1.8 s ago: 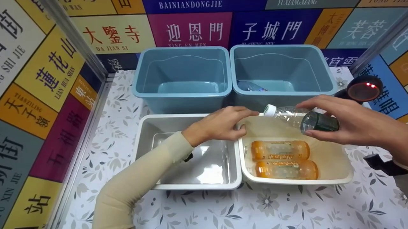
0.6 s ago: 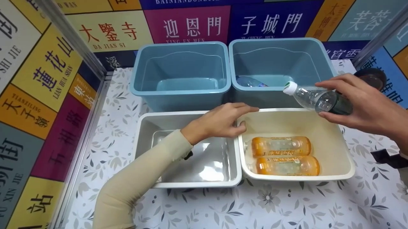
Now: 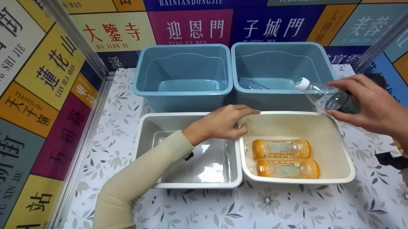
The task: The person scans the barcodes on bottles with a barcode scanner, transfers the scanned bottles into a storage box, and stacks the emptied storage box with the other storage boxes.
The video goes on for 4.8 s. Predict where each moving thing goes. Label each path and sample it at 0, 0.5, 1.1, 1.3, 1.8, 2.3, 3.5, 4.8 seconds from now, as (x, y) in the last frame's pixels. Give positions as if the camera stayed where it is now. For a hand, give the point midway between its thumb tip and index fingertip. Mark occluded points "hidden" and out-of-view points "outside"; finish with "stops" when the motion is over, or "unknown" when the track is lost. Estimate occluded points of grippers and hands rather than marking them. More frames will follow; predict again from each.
clear water bottle with green label: (333, 99) (341, 93) (351, 87) (353, 87) (357, 85) (359, 84) (359, 83) (344, 70)
right hand: (332, 98) (340, 92) (350, 84) (353, 82) (360, 81) (362, 80) (364, 81) (347, 67)

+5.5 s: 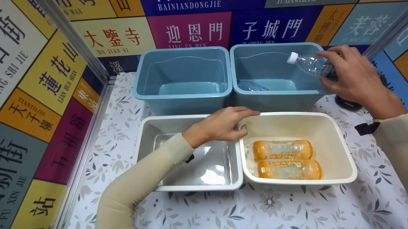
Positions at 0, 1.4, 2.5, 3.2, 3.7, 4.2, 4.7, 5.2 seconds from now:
clear water bottle with green label: (323, 67) (295, 67) (278, 73) (276, 76) (270, 79) (271, 83) stops
right hand: (324, 63) (294, 65) (279, 71) (279, 73) (280, 75) (282, 74) (287, 76) (291, 83)

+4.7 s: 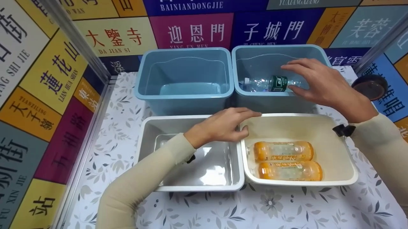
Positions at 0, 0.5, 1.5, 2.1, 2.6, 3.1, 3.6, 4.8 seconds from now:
right hand: (289, 78) (293, 84) (290, 106) (288, 117) (287, 123) (282, 130) (280, 138) (275, 143)

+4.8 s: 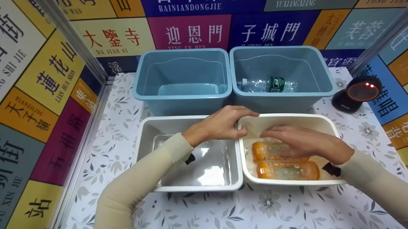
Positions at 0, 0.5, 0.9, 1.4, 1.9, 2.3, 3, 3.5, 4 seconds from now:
orange-labeled bottle with white cap: (279, 151) (279, 151) (279, 151) (282, 148) (286, 142) (291, 137) (299, 127) (308, 118) (318, 110)
right hand: (272, 143) (271, 146) (271, 148) (274, 145) (281, 139) (288, 134) (296, 122) (306, 112) (316, 101)

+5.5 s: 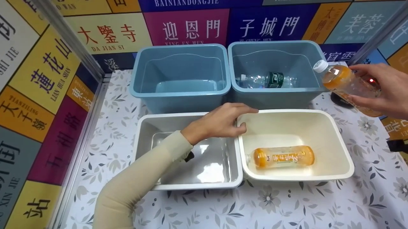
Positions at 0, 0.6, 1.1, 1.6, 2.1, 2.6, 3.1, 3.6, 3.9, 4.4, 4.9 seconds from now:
orange-labeled bottle with white cap: (351, 87) (355, 88) (360, 87) (365, 87) (367, 85) (366, 84) (367, 84) (372, 82) (372, 82) (370, 77) (357, 73)
right hand: (351, 80) (358, 82) (364, 81) (370, 81) (373, 78) (371, 78) (375, 77) (378, 76) (379, 76) (377, 71) (365, 69)

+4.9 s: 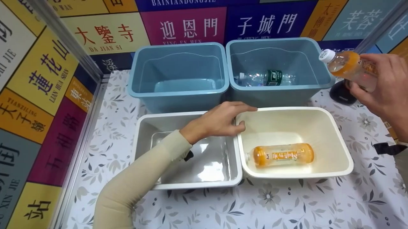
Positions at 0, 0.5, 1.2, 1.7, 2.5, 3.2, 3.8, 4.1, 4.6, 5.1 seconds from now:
orange-labeled bottle with white cap: (355, 69) (339, 70) (317, 59) (303, 56) (283, 54) (262, 51) (250, 51) (245, 50) (236, 48) (226, 51)
right hand: (363, 65) (346, 67) (323, 59) (309, 57) (287, 55) (267, 50) (253, 49) (249, 49) (239, 47) (230, 50)

